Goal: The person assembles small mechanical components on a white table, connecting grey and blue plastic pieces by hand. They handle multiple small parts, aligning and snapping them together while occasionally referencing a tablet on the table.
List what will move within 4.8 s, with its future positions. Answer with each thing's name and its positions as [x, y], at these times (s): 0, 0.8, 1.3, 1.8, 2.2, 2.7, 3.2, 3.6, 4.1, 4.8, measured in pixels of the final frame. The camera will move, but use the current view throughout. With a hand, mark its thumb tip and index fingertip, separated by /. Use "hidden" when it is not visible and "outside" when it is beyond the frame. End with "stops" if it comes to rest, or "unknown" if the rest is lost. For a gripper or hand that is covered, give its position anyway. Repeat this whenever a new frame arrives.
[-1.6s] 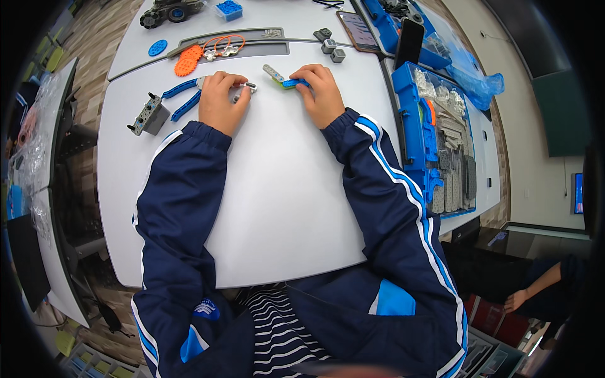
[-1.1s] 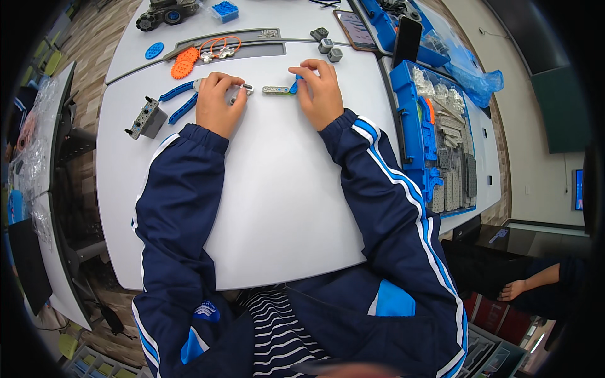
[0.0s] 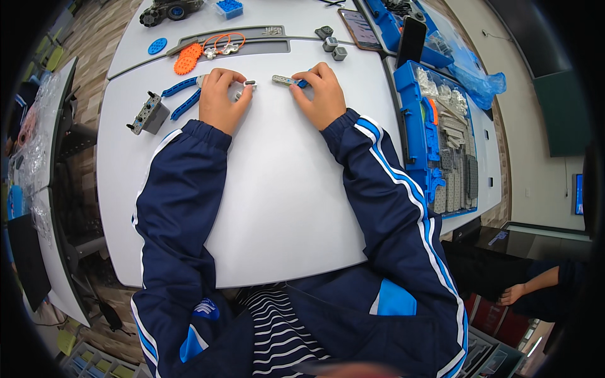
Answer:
grey beam with green and blue links: [291, 82] [286, 89] [290, 92] [290, 92] [290, 92] [290, 92] [290, 92] [290, 92] [279, 96] [273, 93]
small white connector piece: [250, 83] [267, 87] [273, 89] [274, 88] [273, 90] [272, 90] [275, 93] [318, 65] hidden hidden
left hand: [246, 88]/[241, 83] [260, 93]/[263, 77] [265, 96]/[270, 81] [266, 95]/[270, 80] [267, 96]/[270, 84] [269, 98]/[267, 86] [273, 107]/[269, 94] [272, 103]/[276, 83] [276, 101]/[281, 83] [263, 98]/[266, 80]
right hand: [294, 89]/[296, 80] [281, 94]/[283, 85] [282, 95]/[282, 88] [284, 94]/[283, 86] [279, 97]/[281, 87] [282, 96]/[278, 86] [281, 99]/[273, 86] [321, 68]/[316, 60] [372, 39]/[368, 35] [372, 39]/[367, 34]

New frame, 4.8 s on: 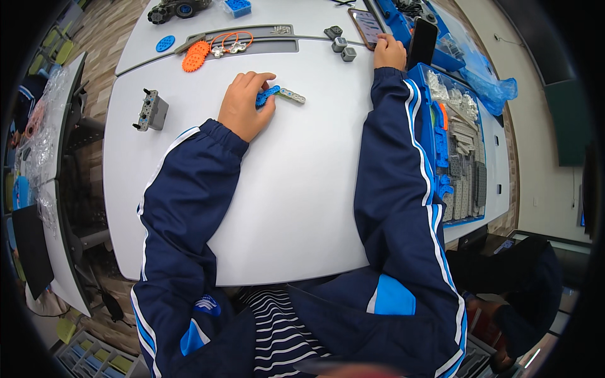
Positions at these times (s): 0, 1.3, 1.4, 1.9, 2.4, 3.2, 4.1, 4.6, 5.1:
grey beam with green and blue links: [280, 93] [276, 90] [277, 90] [275, 85] [259, 87] [274, 103] [271, 99] [275, 100] [285, 99]
small white connector piece: hidden [305, 74] [304, 73] [301, 70] [306, 68] [309, 65] [287, 77] stops
left hand: [270, 97]/[273, 79] [268, 95]/[269, 78] [268, 96]/[269, 80] [264, 91]/[268, 75] [270, 89]/[266, 71] [273, 105]/[279, 80] [275, 104]/[275, 79] [257, 104]/[265, 90] [261, 102]/[271, 81]
right hand: [383, 39]/[378, 35] [308, 76]/[308, 65] [301, 79]/[301, 66] [301, 76]/[299, 67] [309, 69]/[305, 66] [306, 68]/[304, 61] [291, 82]/[292, 72] stops

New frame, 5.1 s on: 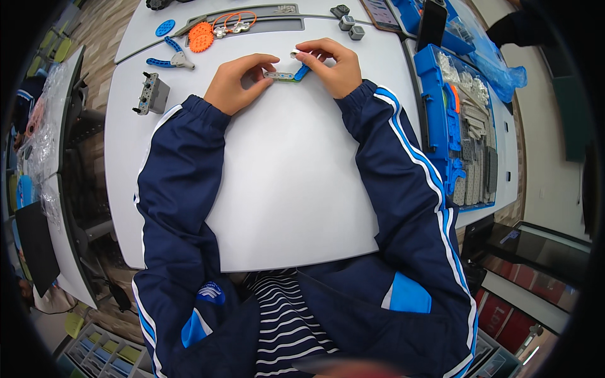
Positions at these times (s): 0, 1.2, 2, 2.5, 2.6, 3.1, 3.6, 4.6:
small white connector piece: [295, 53] [276, 72] [275, 73] [275, 70] [275, 69] hidden hidden [277, 65]
right hand: [300, 57]/[298, 48] [284, 74]/[282, 67] [283, 74]/[282, 71] [283, 74]/[280, 68] [281, 74]/[281, 68] [280, 76]/[282, 72] [279, 77]/[285, 74] [289, 64]/[292, 60]

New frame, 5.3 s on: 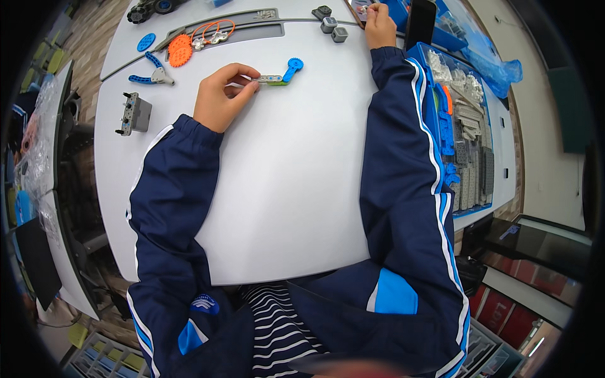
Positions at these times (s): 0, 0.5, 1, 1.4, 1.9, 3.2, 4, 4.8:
grey beam with green and blue links: [282, 79] [281, 80] [280, 80] [281, 80] [279, 79] [275, 77] [259, 80] [277, 58]
small white connector piece: [363, 10] [368, 14] [369, 15] [374, 12] [380, 9] [257, 69] [254, 71] hidden
left hand: [255, 85]/[257, 77] [255, 86]/[256, 78] [255, 87]/[256, 78] [255, 87]/[257, 79] [253, 82]/[254, 67] [254, 77]/[254, 59] [252, 80]/[252, 61] [229, 70]/[229, 53]
right hand: [372, 9]/[373, 9] [379, 8]/[377, 10] [381, 8]/[378, 10] [386, 9]/[386, 8] [392, 8]/[393, 6] [264, 68]/[261, 61] [260, 69]/[261, 67] [241, 76]/[240, 64]

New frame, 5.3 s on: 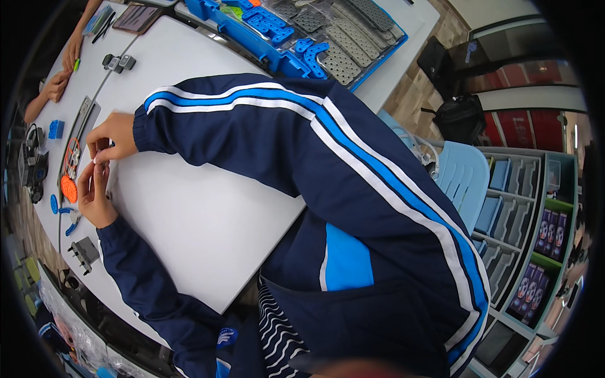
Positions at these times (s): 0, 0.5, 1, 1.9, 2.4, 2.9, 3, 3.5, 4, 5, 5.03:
grey beam with green and blue links: [113, 132] [109, 142] [114, 139] [113, 136] [115, 138] [116, 143] [118, 141] [117, 163] [99, 149] stops
small white connector piece: hidden [102, 150] [103, 149] [100, 130] [103, 138] [103, 138] [105, 135] [105, 141] [104, 136] [102, 143] [101, 143]
left hand: [97, 168]/[93, 161] [104, 161]/[96, 154] [103, 157]/[101, 146] [97, 151]/[97, 139] [100, 148]/[100, 138] [103, 148]/[102, 139] [103, 148]/[102, 139] [92, 155]/[99, 145] [91, 155]/[103, 147] [93, 156]/[109, 153] [93, 157]/[108, 154]
right hand: [99, 164]/[98, 156] [102, 144]/[101, 141] [105, 149]/[103, 140] [104, 130]/[102, 126] [102, 134]/[103, 130] [106, 137]/[104, 133] [107, 135]/[106, 133] [107, 142]/[107, 140] [105, 138]/[107, 136] [101, 147]/[107, 149] [101, 148]/[107, 149]

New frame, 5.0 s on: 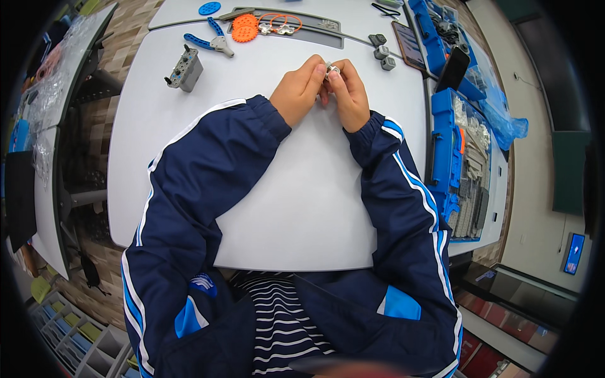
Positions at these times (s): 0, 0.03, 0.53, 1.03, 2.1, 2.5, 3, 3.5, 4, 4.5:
grey beam with green and blue links: [328, 67] [327, 67] [322, 67] [316, 67] [314, 73] [317, 73] [313, 74] [313, 78] [312, 80] [309, 84]
small white connector piece: [334, 71] [333, 70] [331, 71] [333, 68] [339, 75] [338, 71] [336, 73] [334, 80] [331, 83] [331, 86]
left hand: [323, 66]/[324, 80] [323, 66]/[323, 80] [323, 69]/[322, 78] [323, 69]/[321, 68] [325, 81]/[329, 67] [329, 84]/[334, 65] [328, 84]/[335, 63] [328, 90]/[334, 71] [329, 92]/[333, 74] [329, 93]/[331, 76]
right hand: [331, 72]/[326, 77] [331, 72]/[326, 77] [330, 71]/[323, 79] [325, 72]/[326, 73] [339, 78]/[337, 64] [337, 75]/[330, 64] [337, 75]/[327, 67] [338, 79]/[344, 87] [335, 81]/[347, 90] [336, 84]/[341, 90]

